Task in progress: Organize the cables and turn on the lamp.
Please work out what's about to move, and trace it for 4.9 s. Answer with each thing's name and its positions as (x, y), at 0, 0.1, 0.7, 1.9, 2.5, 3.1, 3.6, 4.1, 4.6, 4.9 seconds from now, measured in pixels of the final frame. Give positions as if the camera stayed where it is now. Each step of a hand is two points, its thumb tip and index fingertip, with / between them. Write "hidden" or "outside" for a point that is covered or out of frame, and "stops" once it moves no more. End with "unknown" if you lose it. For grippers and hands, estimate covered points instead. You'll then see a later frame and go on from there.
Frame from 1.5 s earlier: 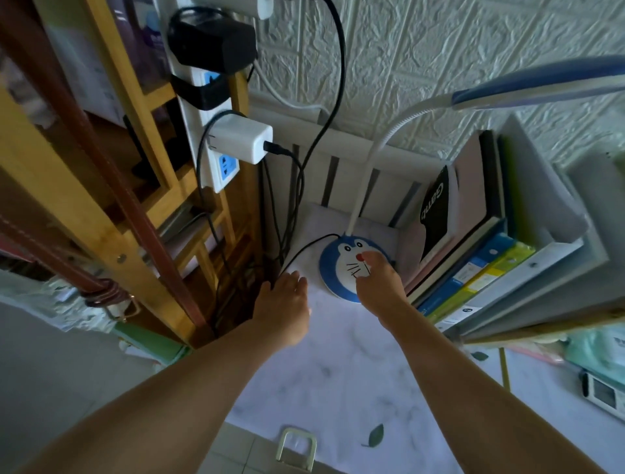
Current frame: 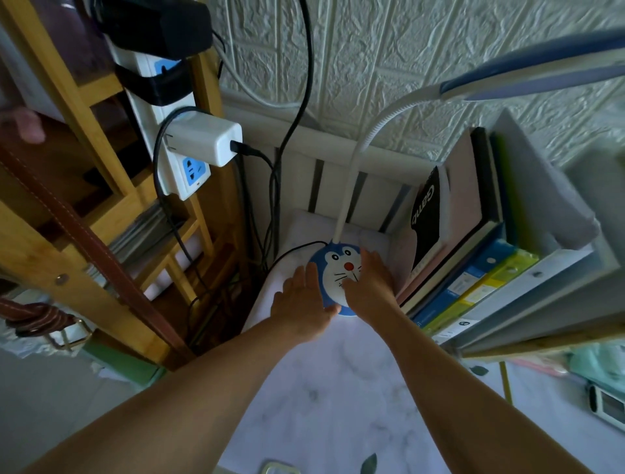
blue and white Doraemon desk lamp: (341, 271) (341, 267) (334, 273) (326, 279) stops
left hand: (338, 300)/(311, 258) (344, 302)/(316, 258) (336, 312)/(312, 259) (302, 321)/(308, 270) (309, 328)/(307, 272) (309, 332)/(313, 274) (305, 342)/(303, 271) (299, 345)/(302, 273) (300, 339)/(309, 275) (302, 333)/(310, 274)
right hand: (349, 281)/(360, 246) (347, 271)/(362, 242) (331, 276)/(354, 255) (322, 319)/(326, 269) (309, 326)/(341, 270) (315, 330)/(323, 268) (308, 345)/(345, 277) (311, 347)/(344, 280) (312, 339)/(325, 271) (320, 337)/(322, 271)

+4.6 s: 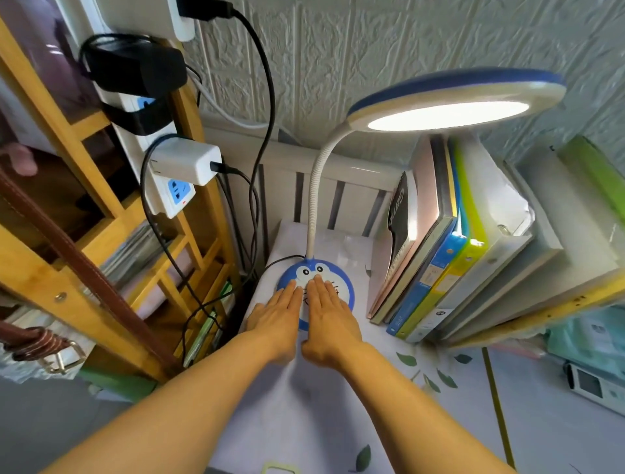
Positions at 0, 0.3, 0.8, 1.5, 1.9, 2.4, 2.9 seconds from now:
left hand: (292, 342)/(297, 281) (293, 336)/(298, 279) (285, 345)/(290, 276) (268, 362)/(284, 288) (260, 396)/(279, 301) outside/(261, 369) outside
right hand: (303, 340)/(311, 275) (311, 339)/(308, 276) (295, 339)/(325, 270) (291, 347)/(323, 278) (288, 378)/(329, 299) outside/(334, 367) outside

